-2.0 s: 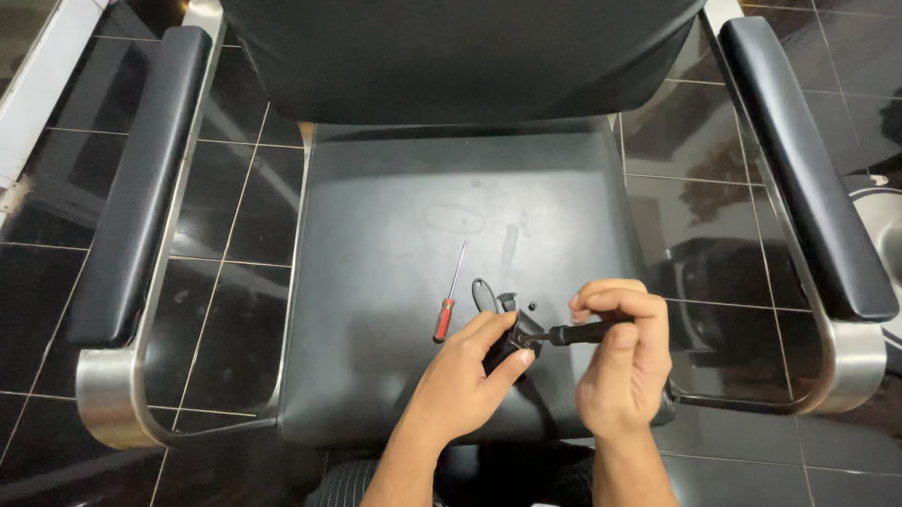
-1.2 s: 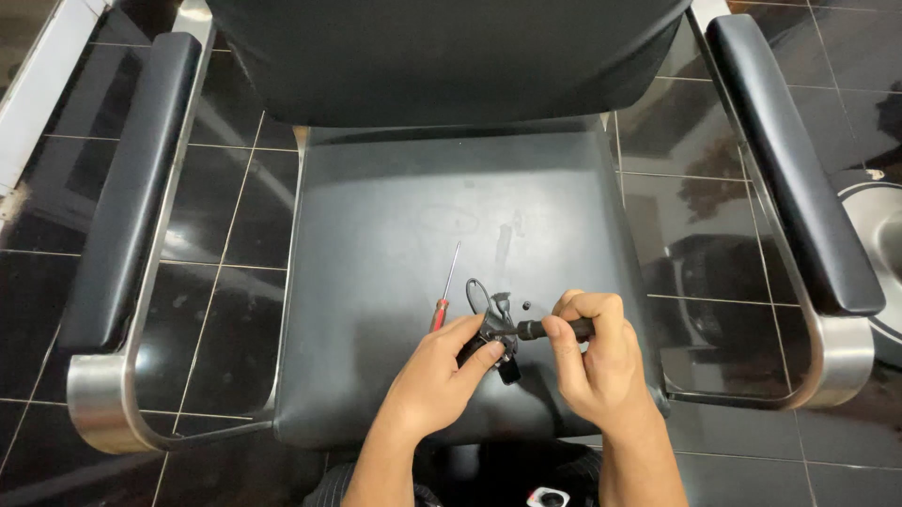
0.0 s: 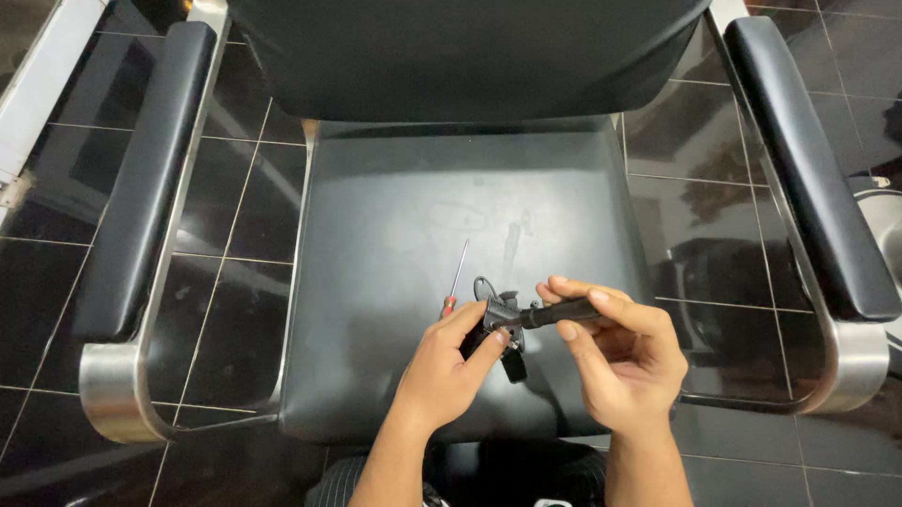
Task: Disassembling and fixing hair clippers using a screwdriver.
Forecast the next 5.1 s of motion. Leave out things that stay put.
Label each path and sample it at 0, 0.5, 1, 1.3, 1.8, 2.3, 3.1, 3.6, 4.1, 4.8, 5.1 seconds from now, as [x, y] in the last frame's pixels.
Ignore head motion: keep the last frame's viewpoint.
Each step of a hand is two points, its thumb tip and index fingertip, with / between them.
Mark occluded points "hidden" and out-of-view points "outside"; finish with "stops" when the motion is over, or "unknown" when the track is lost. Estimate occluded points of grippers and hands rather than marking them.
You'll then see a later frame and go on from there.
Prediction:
black screwdriver: [555, 313] [553, 320] [549, 315] [551, 316] [553, 314] [555, 316] [559, 317] [553, 318] [584, 308] [553, 327] [552, 326]
right hand: [564, 325]/[593, 294] [564, 328]/[580, 304] [549, 334]/[587, 301] [565, 324]/[591, 304] [567, 319]/[593, 296] [565, 324]/[592, 300] [555, 321]/[584, 286] [557, 326]/[585, 296] [620, 301]/[646, 273] [518, 314]/[520, 310] [524, 312]/[519, 309]

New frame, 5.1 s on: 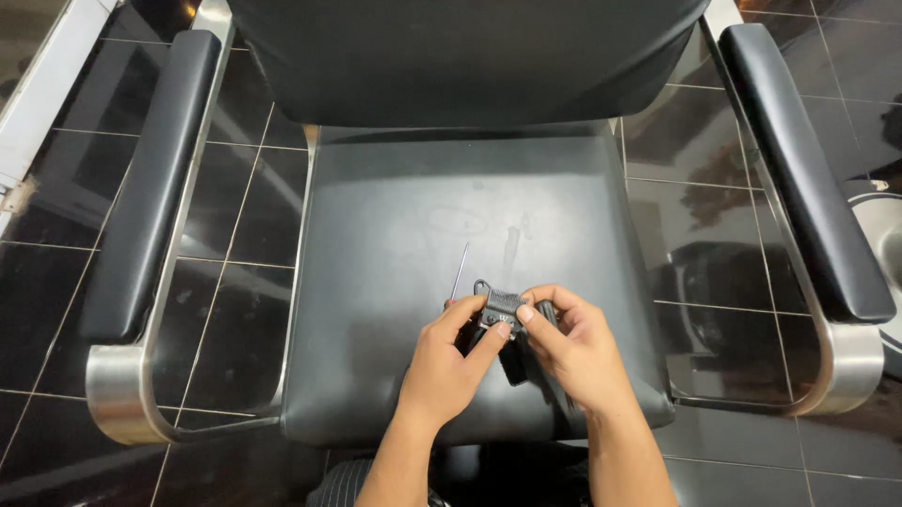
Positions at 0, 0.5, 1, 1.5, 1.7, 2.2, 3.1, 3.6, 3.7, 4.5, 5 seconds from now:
black screwdriver: [550, 324] [555, 343] [559, 342] [581, 342] [584, 336] [582, 322] [574, 321] [571, 324] [573, 323] [588, 312] [596, 305]
large silver clipper blade: [502, 308] [506, 307] [508, 306] [542, 291] [549, 297] [540, 302] [538, 305] [540, 310] [531, 308] [551, 270] [551, 270]
right hand: [522, 310]/[517, 307] [525, 303]/[515, 311] [525, 305]/[518, 316] [555, 291]/[553, 301] [562, 296]/[560, 307] [561, 302]/[574, 309] [550, 313]/[560, 310] [539, 315]/[548, 310] [538, 317]/[542, 311] [569, 290]/[570, 287] [593, 290]/[593, 273]

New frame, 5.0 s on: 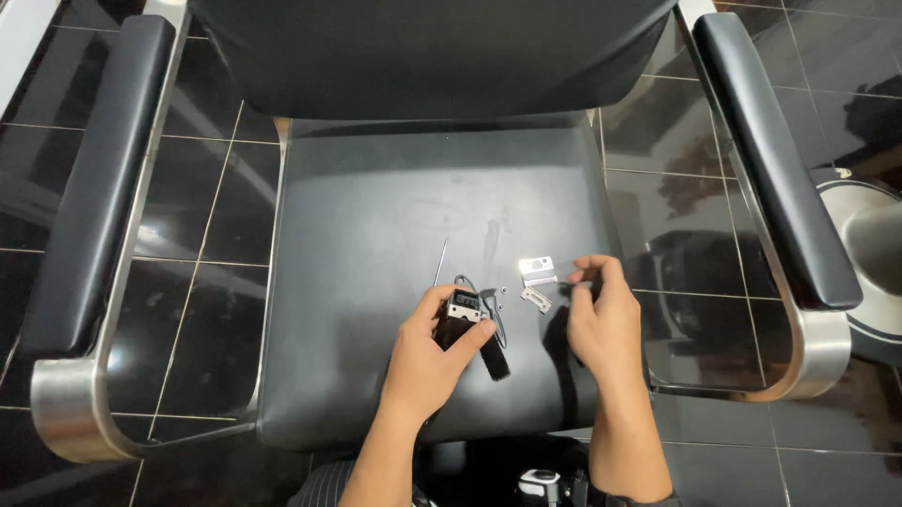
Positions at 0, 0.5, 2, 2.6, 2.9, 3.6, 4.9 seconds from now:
black hair clipper body: [455, 325] [467, 333] [476, 339] [469, 334] [468, 332] [458, 330] [478, 384]
black screwdriver: [585, 299] [534, 324] [554, 309] [586, 291] [583, 295] [581, 278] [581, 278]
small black blade guide: [465, 300] [478, 309] [527, 319] [550, 321] stops
small thin cleaning brush: [496, 317] [496, 317] [496, 317] [496, 317] [496, 317] [504, 250] [563, 444]
left hand: [492, 324]/[472, 299] [502, 339]/[483, 306] [503, 354]/[492, 319] [499, 347]/[485, 316] [500, 344]/[484, 312] [492, 331]/[476, 306] [500, 399]/[488, 360]
right hand: [582, 284]/[581, 266] [494, 319]/[494, 308] [533, 303]/[541, 299] [574, 290]/[593, 255] [567, 286]/[593, 255] [506, 298]/[521, 295] [527, 369]/[523, 367]

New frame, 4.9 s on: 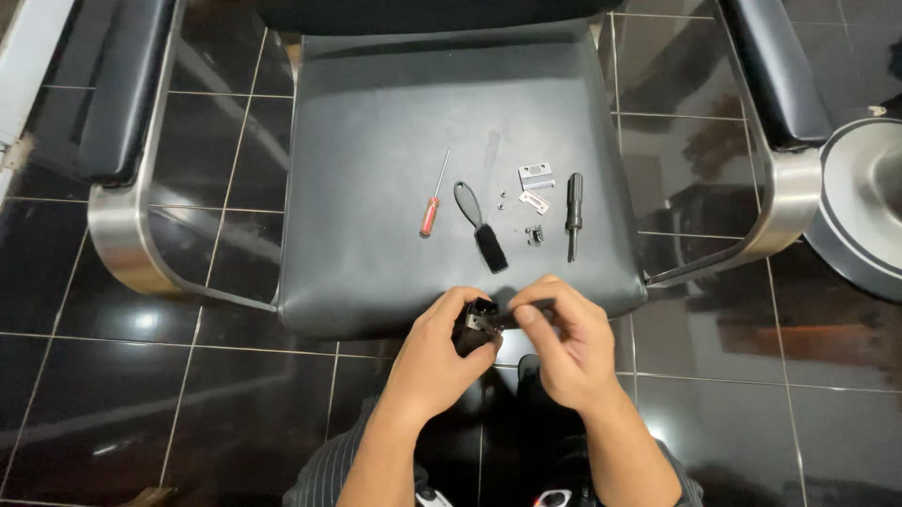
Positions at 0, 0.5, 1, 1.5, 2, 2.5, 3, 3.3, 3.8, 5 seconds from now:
small thin cleaning brush: [521, 315] [514, 311] [514, 309] [521, 301] [514, 305] [509, 308] [511, 308] [507, 309] [524, 305] [503, 312]
right hand: [522, 311]/[518, 308] [518, 312]/[515, 306] [506, 320]/[506, 315] [519, 306]/[517, 303] [509, 313]/[508, 306] [515, 315]/[509, 305] [518, 317]/[515, 308] [511, 316]/[510, 307] [537, 311]/[533, 303] [511, 322]/[504, 314]

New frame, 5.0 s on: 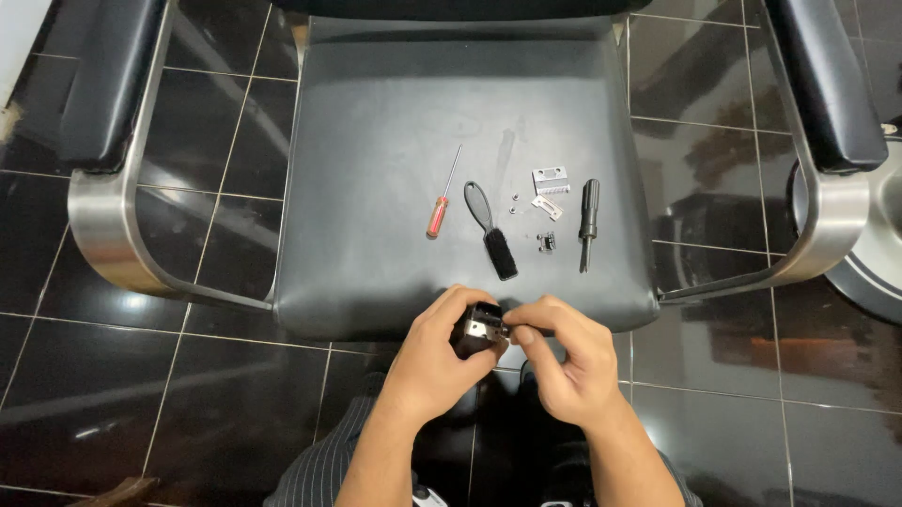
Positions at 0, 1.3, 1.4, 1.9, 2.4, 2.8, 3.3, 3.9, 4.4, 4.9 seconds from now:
black hair clipper body: [478, 331] [477, 337] [476, 336] [481, 339] [477, 342] [482, 345] [483, 349] [487, 338] [489, 334] [447, 330]
small thin cleaning brush: [524, 330] [518, 337] [526, 340] [525, 341] [539, 339] [553, 344] [564, 342] [523, 337] [527, 338] [545, 298]
left hand: [500, 348]/[491, 307] [488, 342]/[495, 311] [488, 342]/[493, 311] [490, 346]/[497, 312] [492, 353]/[501, 317] [501, 357]/[503, 323] [509, 361]/[506, 331] [494, 350]/[504, 317] [488, 352]/[497, 312] [478, 309]/[463, 301]
right hand: [521, 328]/[514, 319] [522, 343]/[515, 334] [533, 341]/[527, 339] [530, 347]/[524, 345] [552, 335]/[539, 343] [573, 335]/[560, 350] [593, 337]/[574, 348] [531, 332]/[522, 338] [531, 337]/[524, 345] [541, 298]/[535, 289]

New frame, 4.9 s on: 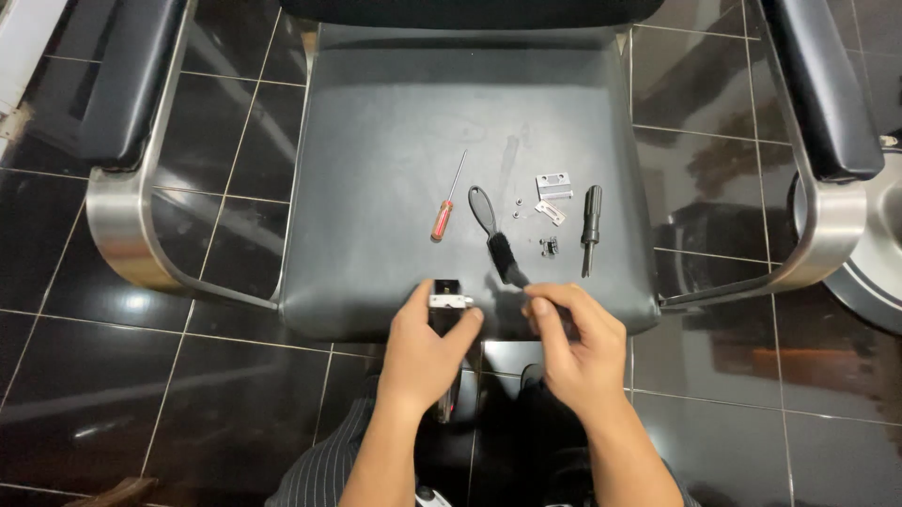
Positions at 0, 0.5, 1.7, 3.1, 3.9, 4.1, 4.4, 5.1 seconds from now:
black hair clipper body: [447, 331] [437, 351] [440, 354] [428, 319] [429, 338] [425, 343] [427, 333] [413, 313]
red-handled screwdriver: [450, 199] [450, 199] [450, 199] [450, 199] [455, 234] [453, 233] [445, 255] [418, 231]
small thin cleaning brush: [541, 299] [505, 283] [488, 244] stops
black brush with gray oval handle: [493, 235] [493, 235] [524, 244] [508, 234] stops
left hand: [476, 309]/[462, 302] [460, 312]/[454, 308] [468, 318]/[455, 320] [455, 299]/[442, 282] [451, 316]/[437, 288] [447, 322]/[431, 294] [447, 301]/[432, 285] [434, 286]/[427, 265]
right hand: [537, 299]/[532, 290] [493, 307]/[506, 266] [502, 292]/[501, 256] [467, 283]/[462, 253] [462, 272]/[459, 258] [462, 269]/[458, 257] [463, 294]/[455, 281] [446, 285]/[437, 268]

